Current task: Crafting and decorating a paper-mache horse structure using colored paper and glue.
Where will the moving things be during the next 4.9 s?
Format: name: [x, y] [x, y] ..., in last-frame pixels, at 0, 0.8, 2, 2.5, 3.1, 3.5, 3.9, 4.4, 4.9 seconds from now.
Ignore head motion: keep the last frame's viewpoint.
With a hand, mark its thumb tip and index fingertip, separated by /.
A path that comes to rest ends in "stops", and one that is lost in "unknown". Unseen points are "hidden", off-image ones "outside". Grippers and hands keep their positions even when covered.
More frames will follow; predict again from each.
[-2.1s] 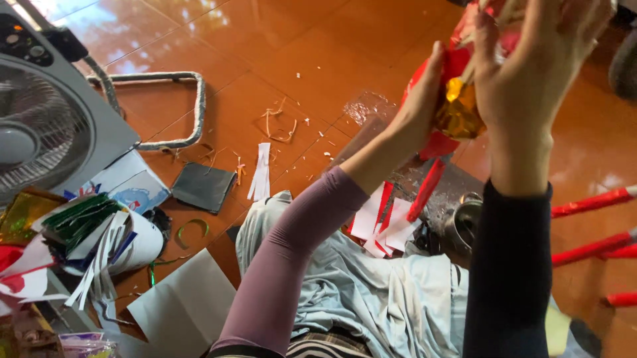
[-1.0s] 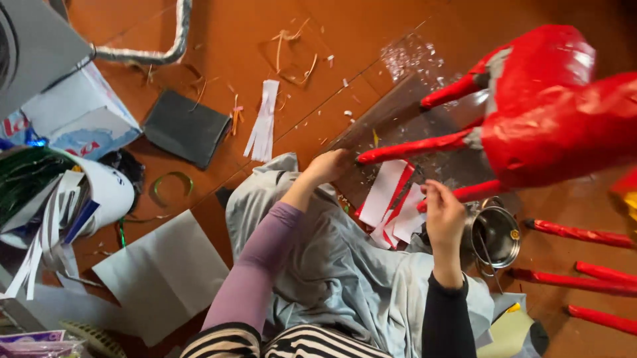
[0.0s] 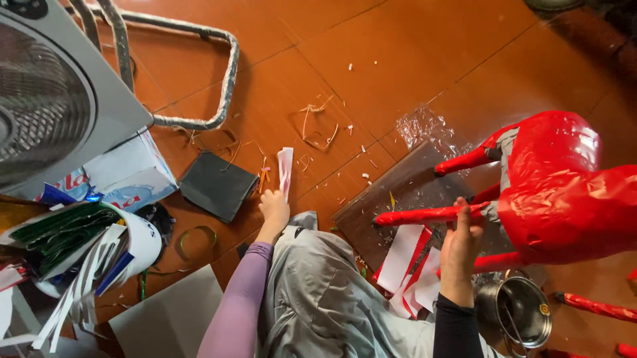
red paper-mache horse: [552, 194] [556, 215] [291, 143] [290, 138] [293, 125] stops
bunch of narrow white paper strips: [285, 174] [207, 278] [199, 277] stops
left hand: [285, 202]/[279, 196] [207, 305]/[202, 297] [272, 235]/[268, 227] [271, 239]/[268, 233] [244, 250]/[247, 248] [244, 236]/[247, 231] [263, 247]/[268, 243] [245, 240]/[248, 236] [337, 224]/[338, 215]
right hand: [467, 209]/[467, 200] [465, 209]/[471, 207] [359, 130]/[366, 111] [357, 126]/[366, 110] [350, 196]/[351, 193] [319, 248]/[309, 252] [314, 257]/[317, 258] [320, 258]/[314, 265] [331, 278]/[341, 260]

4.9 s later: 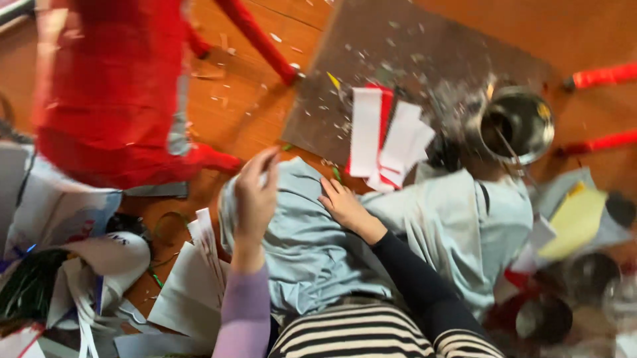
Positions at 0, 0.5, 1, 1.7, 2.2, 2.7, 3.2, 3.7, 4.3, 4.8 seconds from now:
glue brush stick: [510, 149] [518, 139] [510, 149] [377, 129] [358, 121] [358, 178] [363, 127] [365, 105] [371, 130] [391, 198]
long red-and-white paper strip: [365, 131] [364, 131] [357, 130] [357, 132] [354, 132] [354, 126] [350, 130] [352, 129] [349, 131] [349, 122]
left hand: [277, 162]/[275, 151] [360, 165]/[345, 154] [353, 158]/[352, 150] [358, 156]/[361, 149] [355, 155]/[359, 155] [351, 152]/[354, 151] [347, 152]/[353, 150] [348, 151]/[352, 153] [346, 153]/[352, 151] [344, 147]/[348, 145]
right hand: [322, 199]/[324, 178] [492, 169]/[501, 156] [498, 171]/[503, 169] [395, 163]/[392, 152] [373, 156]/[369, 137] [378, 207]/[375, 199] [379, 160]/[373, 141] [372, 133]/[369, 118] [391, 151]/[387, 140] [407, 198]/[403, 190]

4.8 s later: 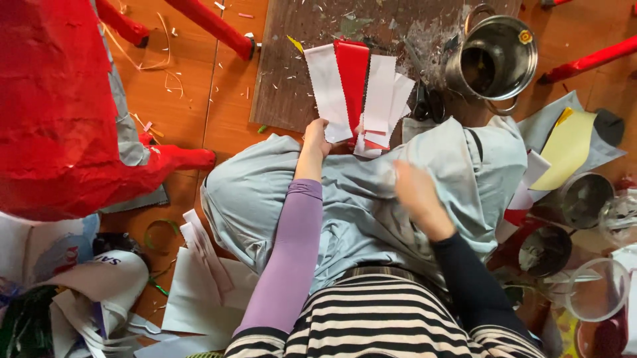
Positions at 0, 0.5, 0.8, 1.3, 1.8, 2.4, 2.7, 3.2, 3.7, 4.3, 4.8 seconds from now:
red paper-mache horse: [55, 114] [55, 114] [55, 114] [46, 63] [100, 186] outside stops
glue brush stick: [388, 174] [491, 127] stops
long red-and-white paper strip: [327, 92] [324, 100] [348, 107] [392, 151] [354, 186] [259, 329] [214, 324] [138, 284] [118, 275] [111, 311] [115, 189]
left hand: [327, 120]/[331, 116] [321, 121]/[331, 120] [226, 135]/[233, 135] [189, 165]/[174, 158] [215, 239]/[205, 231] [190, 328]/[172, 309] [128, 328]/[128, 320] [1, 344]/[11, 334] outside outside/[28, 301] outside/[42, 151]
right hand: [405, 170]/[399, 161] [363, 137]/[362, 112] [359, 108]/[362, 101] [427, 136]/[428, 131] [376, 185]/[372, 177] [198, 288]/[204, 282] [207, 300]/[177, 279] [230, 266]/[203, 247] [189, 197]/[180, 204] [149, 288]/[154, 291] [153, 165]/[164, 167]

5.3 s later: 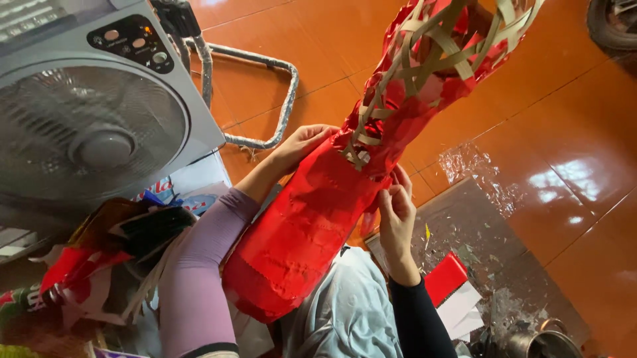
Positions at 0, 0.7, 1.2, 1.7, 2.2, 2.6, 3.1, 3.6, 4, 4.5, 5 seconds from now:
red paper-mache horse: [311, 214] [311, 214] [319, 208] [314, 209] [317, 218] [306, 227] [316, 223] [306, 218] [280, 202] stops
long red-and-white paper strip: [343, 174] [341, 179] [338, 182] [336, 182] [334, 188] [332, 195] [341, 188] [333, 181] [314, 176] hidden hidden
left hand: [329, 129]/[345, 135] [330, 126]/[333, 138] [330, 130]/[337, 138] [333, 138]/[350, 138] [305, 145]/[328, 141] [308, 166]/[301, 130] [342, 217]/[317, 143] [303, 145]/[327, 148] [259, 128]/[276, 119] [375, 276]/[378, 266] [410, 297]/[409, 287]
right hand: [384, 189]/[380, 198] [380, 189]/[379, 197] [370, 204]/[389, 174] [369, 204]/[390, 175] [377, 193]/[398, 156] [382, 191]/[403, 154] [386, 181]/[406, 150] [362, 202]/[378, 176] [359, 231]/[376, 207] [384, 327]/[382, 311] outside

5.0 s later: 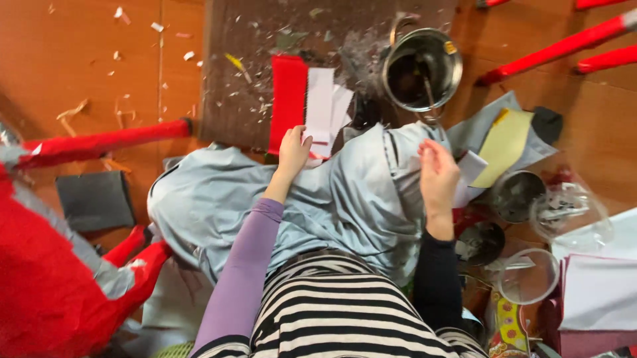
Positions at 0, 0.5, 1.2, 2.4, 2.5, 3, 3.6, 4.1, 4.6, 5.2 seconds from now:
glue brush stick: [428, 92] [417, 113] [401, 89] [302, 166] [303, 166] [317, 134] [283, 101] [274, 107] [300, 158] [422, 135]
serrated red-and-white paper strip: [320, 104] [323, 122] [287, 112] [287, 110] [287, 110] [286, 109] [287, 112] [283, 118] [278, 115] [305, 156]
left hand: [311, 138]/[304, 129] [309, 143]/[304, 136] [285, 130]/[278, 126] [287, 124]/[291, 117] [285, 123]/[290, 116] [285, 120]/[291, 112] [289, 124]/[291, 115] [286, 129]/[288, 120] [267, 118]/[271, 106] [292, 145]/[304, 136]
right hand: [428, 147]/[425, 138] [417, 133]/[419, 111] [412, 133]/[410, 123] [324, 178]/[319, 170] [328, 178]/[323, 171] [342, 158]/[338, 147] [312, 130]/[299, 115] [302, 129]/[289, 115] [336, 175]/[328, 163] [330, 182]/[322, 178]

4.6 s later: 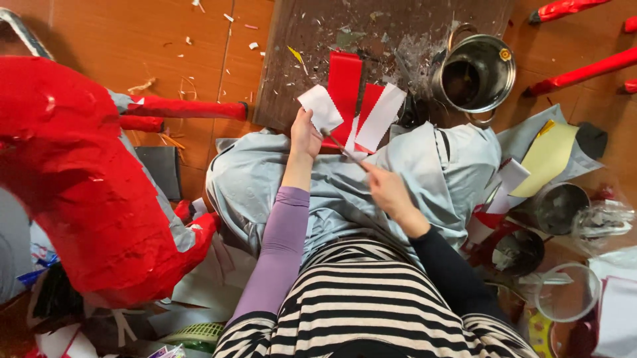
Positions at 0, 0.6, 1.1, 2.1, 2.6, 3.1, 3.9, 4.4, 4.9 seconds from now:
red paper-mache horse: [85, 189] [85, 189] [85, 189] [85, 189] [85, 189] [150, 155] [132, 159] [132, 158] [120, 194]
glue brush stick: [343, 149] [483, 119] stops
serrated red-and-white paper strip: [320, 108] [347, 151] [301, 187] [53, 142] [51, 104] [49, 107] [40, 113] [65, 109] hidden
left hand: [310, 110]/[315, 99] [335, 137]/[348, 130] [302, 196]/[291, 183] outside outside outside outside outside [262, 174]/[271, 157]
right hand: [375, 171]/[368, 158] [371, 175]/[365, 170] [313, 189]/[305, 186] [105, 124]/[118, 115] [90, 90]/[117, 96] [74, 100]/[45, 53] [134, 106]/[69, 63] [171, 109]/[137, 71] [393, 141]/[389, 136]

